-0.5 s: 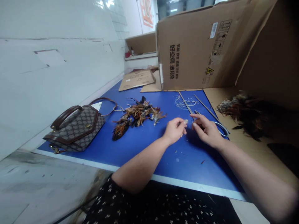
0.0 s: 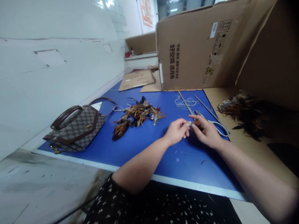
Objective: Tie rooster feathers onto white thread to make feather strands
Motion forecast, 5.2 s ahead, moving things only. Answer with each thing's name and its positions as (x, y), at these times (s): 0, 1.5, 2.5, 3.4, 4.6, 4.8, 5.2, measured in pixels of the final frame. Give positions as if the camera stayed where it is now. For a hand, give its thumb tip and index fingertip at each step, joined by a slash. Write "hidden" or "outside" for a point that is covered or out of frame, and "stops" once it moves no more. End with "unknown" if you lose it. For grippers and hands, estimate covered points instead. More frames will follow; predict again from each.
left hand: (192, 123)/(189, 127) (189, 127)/(187, 131) (189, 121)/(188, 122) (189, 119)/(188, 120) (188, 121)/(188, 122) (188, 120)/(187, 122) (186, 118)/(185, 120)
right hand: (193, 126)/(189, 116) (191, 131)/(190, 133) (188, 128)/(189, 130) (189, 126)/(189, 124) (190, 128)/(187, 126) (190, 129)/(186, 127) (190, 129)/(185, 127)

